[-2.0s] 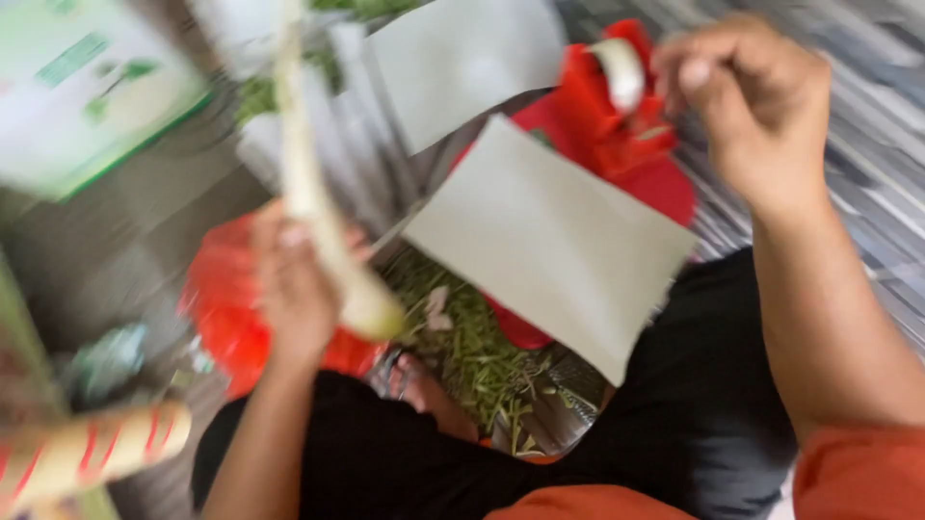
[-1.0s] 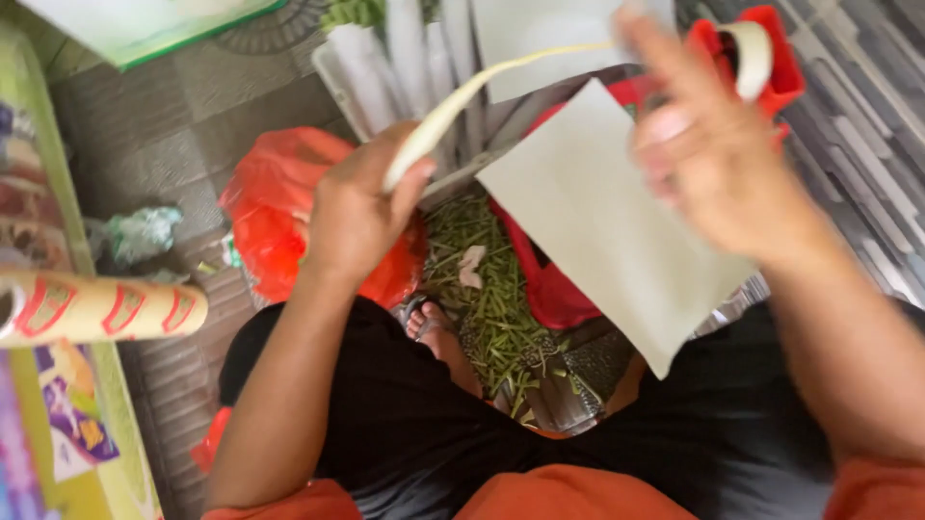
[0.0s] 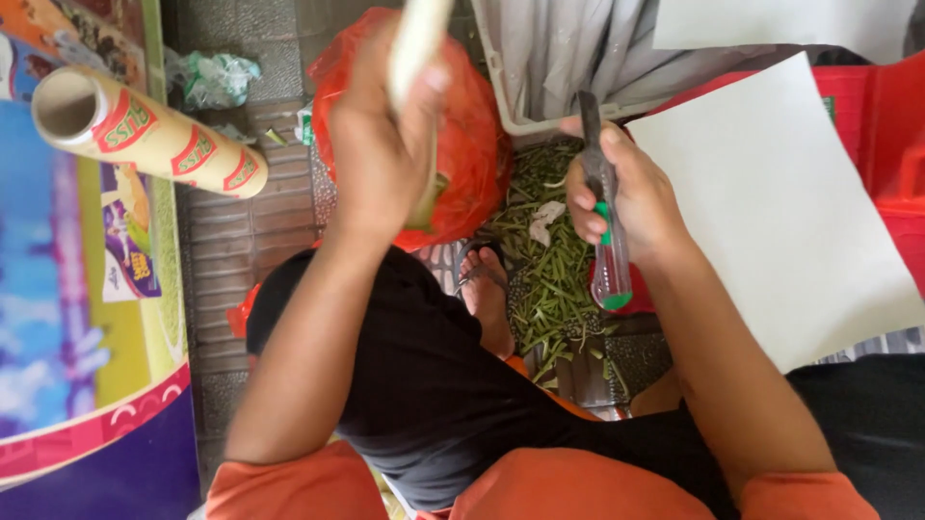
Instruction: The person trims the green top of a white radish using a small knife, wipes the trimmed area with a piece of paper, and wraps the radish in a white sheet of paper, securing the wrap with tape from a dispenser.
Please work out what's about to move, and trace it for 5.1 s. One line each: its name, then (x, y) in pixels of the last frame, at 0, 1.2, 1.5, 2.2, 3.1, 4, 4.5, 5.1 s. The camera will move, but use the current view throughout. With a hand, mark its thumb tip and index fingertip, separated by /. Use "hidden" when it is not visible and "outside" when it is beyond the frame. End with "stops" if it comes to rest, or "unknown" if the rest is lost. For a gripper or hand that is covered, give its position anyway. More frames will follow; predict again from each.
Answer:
white radish with green top: (415, 65) (595, 108) (586, 152) (573, 228) (587, 251) (634, 235) (649, 237) (640, 241)
small knife with green-tipped handle: (603, 202) (588, 237) (584, 262) (733, 219) (707, 228) (746, 259) (774, 239) (746, 251)
left hand: (439, 77)/(421, 38) (511, 135)/(463, 155) (598, 214)/(581, 105) (604, 184)/(611, 176) (632, 259)/(629, 217) (638, 284)/(643, 179) (649, 287)/(666, 188) (640, 293)/(660, 194)
right hand: (609, 130)/(562, 130) (644, 137)/(632, 110) (595, 160)/(592, 155) (742, 238)/(734, 148) (723, 240)/(687, 171) (746, 281)/(749, 168) (783, 253)/(746, 167) (739, 266)/(739, 172)

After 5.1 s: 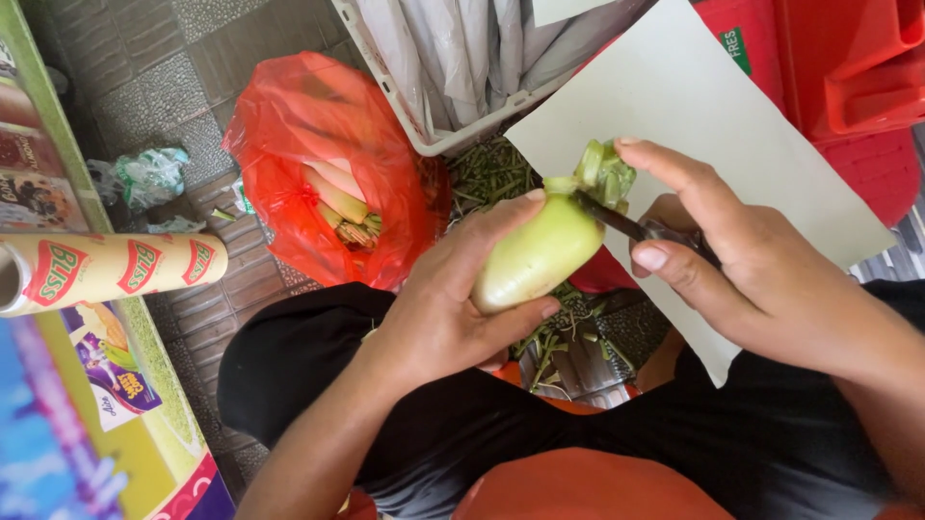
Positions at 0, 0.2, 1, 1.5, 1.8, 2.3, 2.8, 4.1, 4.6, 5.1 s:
white radish with green top: (532, 256) (533, 255) (521, 252) (507, 246) (493, 220) (519, 237) (516, 234) (500, 258) (515, 284) (448, 270)
small knife with green-tipped handle: (650, 234) (645, 233) (655, 235) (660, 232) (658, 235) (641, 216) (623, 227) (603, 227) (613, 206) (581, 241)
left hand: (553, 307)/(533, 203) (554, 307)/(535, 207) (534, 311)/(527, 197) (517, 303)/(507, 189) (528, 269)/(478, 170) (545, 270)/(511, 195) (544, 267)/(506, 196) (517, 271)/(507, 182) (525, 270)/(527, 204) (419, 200)/(492, 206)
right hand: (645, 254)/(624, 144) (635, 250)/(622, 148) (647, 256)/(615, 147) (649, 255)/(624, 144) (652, 257)/(625, 143) (650, 232)/(614, 140) (629, 244)/(611, 139) (606, 238)/(582, 160) (601, 223)/(592, 179) (588, 253)/(581, 198)

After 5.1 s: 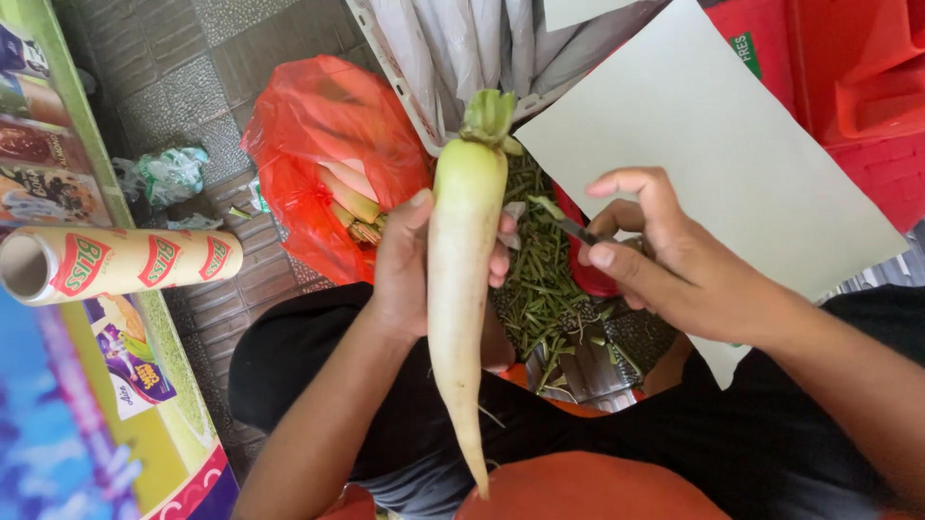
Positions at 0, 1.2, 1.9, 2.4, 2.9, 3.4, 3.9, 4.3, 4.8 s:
white radish with green top: (460, 267) (471, 319) (477, 332) (485, 333) (500, 329) (497, 329) (471, 320) stops
small knife with green-tipped handle: (593, 240) (607, 244) (613, 244) (606, 246) (597, 250) (593, 241) (601, 238) (589, 254) (598, 247)
left hand: (433, 198)/(505, 205) (478, 223)/(540, 289) (495, 232)/(572, 280) (513, 249)/(555, 249) (525, 269)/(552, 227) (521, 258)/(551, 221) (469, 225)/(539, 260) (482, 240)/(532, 262) (461, 216)/(541, 250)
right hand: (599, 251)/(593, 198) (602, 262)/(586, 150) (604, 263)/(587, 157) (601, 267)/(579, 165) (590, 266)/(578, 167) (592, 262)/(581, 161) (599, 260)/(566, 192) (591, 270)/(569, 171) (617, 264)/(566, 195)

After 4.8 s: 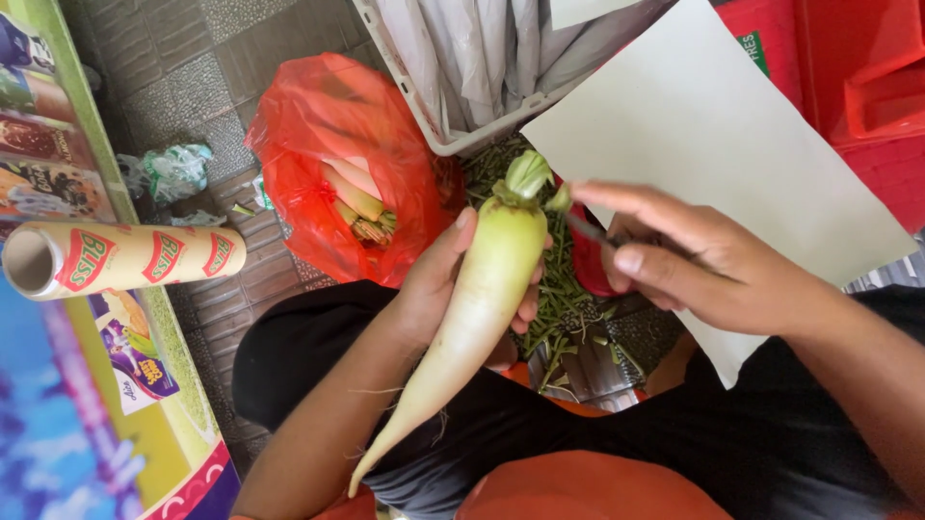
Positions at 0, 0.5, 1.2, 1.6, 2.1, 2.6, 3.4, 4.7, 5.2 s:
white radish with green top: (477, 315) (478, 325) (494, 331) (500, 334) (505, 339) (479, 317) (504, 317) (513, 325) (531, 312)
small knife with green-tipped handle: (607, 243) (613, 255) (604, 250) (594, 250) (597, 248) (627, 247) (618, 260) (621, 260) (618, 250)
left hand: (469, 211)/(548, 245) (487, 222)/(544, 275) (510, 242)/(560, 270) (511, 250)/(562, 244) (519, 244)/(564, 286) (475, 280)/(557, 245) (499, 248)/(586, 277) (511, 268)/(578, 281) (539, 294)/(559, 233)
right hand: (626, 260)/(575, 190) (614, 272)/(585, 163) (601, 268)/(584, 163) (589, 268)/(572, 172) (587, 268)/(579, 190) (627, 274)/(575, 207) (624, 282)/(577, 180) (628, 282)/(581, 198) (616, 272)/(578, 192)

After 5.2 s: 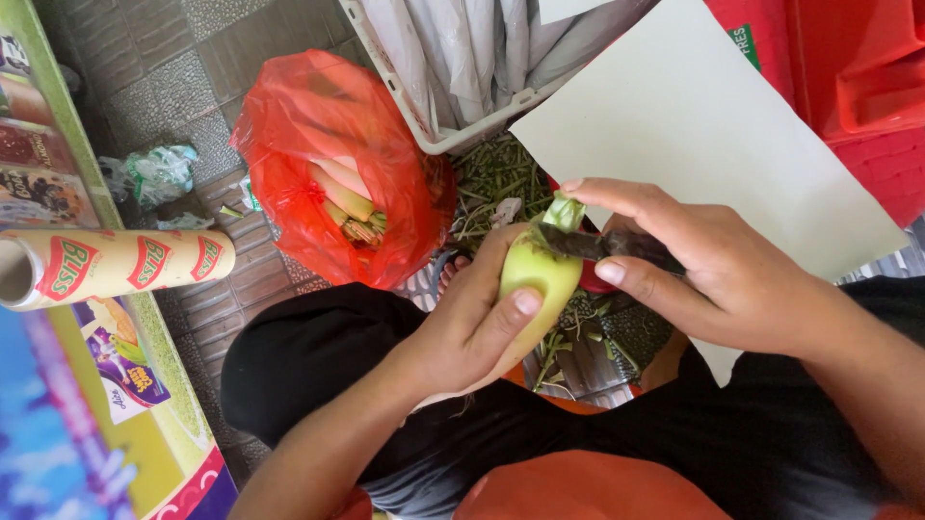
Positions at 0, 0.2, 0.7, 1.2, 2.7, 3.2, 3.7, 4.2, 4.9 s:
white radish with green top: (523, 311) (518, 311) (497, 304) (490, 302) (475, 311) (479, 314) (464, 317) (479, 298) (512, 265)
small knife with green-tipped handle: (610, 246) (613, 251) (601, 248) (611, 242) (599, 257) (591, 253) (597, 254) (608, 240) (595, 237)
left hand: (530, 293)/(550, 230) (521, 291)/(547, 236) (482, 257)/(537, 238) (492, 287)/(531, 214) (476, 253)/(534, 249) (487, 248)/(545, 264) (470, 241)/(539, 289) (469, 257)/(530, 224) (536, 276)/(498, 198)
right hand: (608, 268)/(569, 187) (617, 275)/(570, 194) (613, 262)/(555, 181) (624, 243)/(558, 174) (602, 271)/(558, 181) (590, 270)/(556, 185) (598, 273)/(558, 184) (615, 261)/(568, 172) (603, 250)/(560, 174)

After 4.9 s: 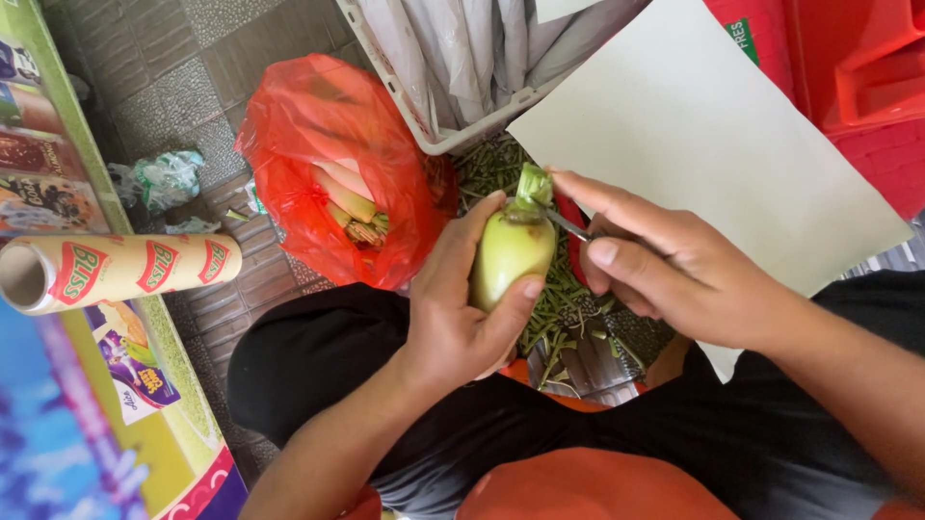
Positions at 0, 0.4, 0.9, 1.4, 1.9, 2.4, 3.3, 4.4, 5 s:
white radish with green top: (509, 267) (496, 283) (495, 301) (466, 313) (473, 327) (482, 327) (487, 320) (472, 335) (487, 344)
small knife with green-tipped handle: (593, 238) (588, 246) (576, 241) (588, 251) (584, 246) (570, 248) (574, 255) (575, 252) (599, 232)
left hand: (533, 278)/(495, 200) (505, 265)/(506, 195) (493, 264)/(523, 212) (443, 240)/(512, 216) (468, 236)/(510, 228) (472, 230)/(523, 224) (470, 240)/(514, 232) (465, 223)/(544, 261) (477, 239)/(561, 258)
right hand: (599, 251)/(556, 175) (598, 256)/(550, 193) (588, 257)/(560, 210) (591, 268)/(556, 176) (579, 264)/(546, 196) (572, 264)/(542, 199) (582, 266)/(546, 184) (575, 268)/(554, 182) (601, 251)/(569, 193)

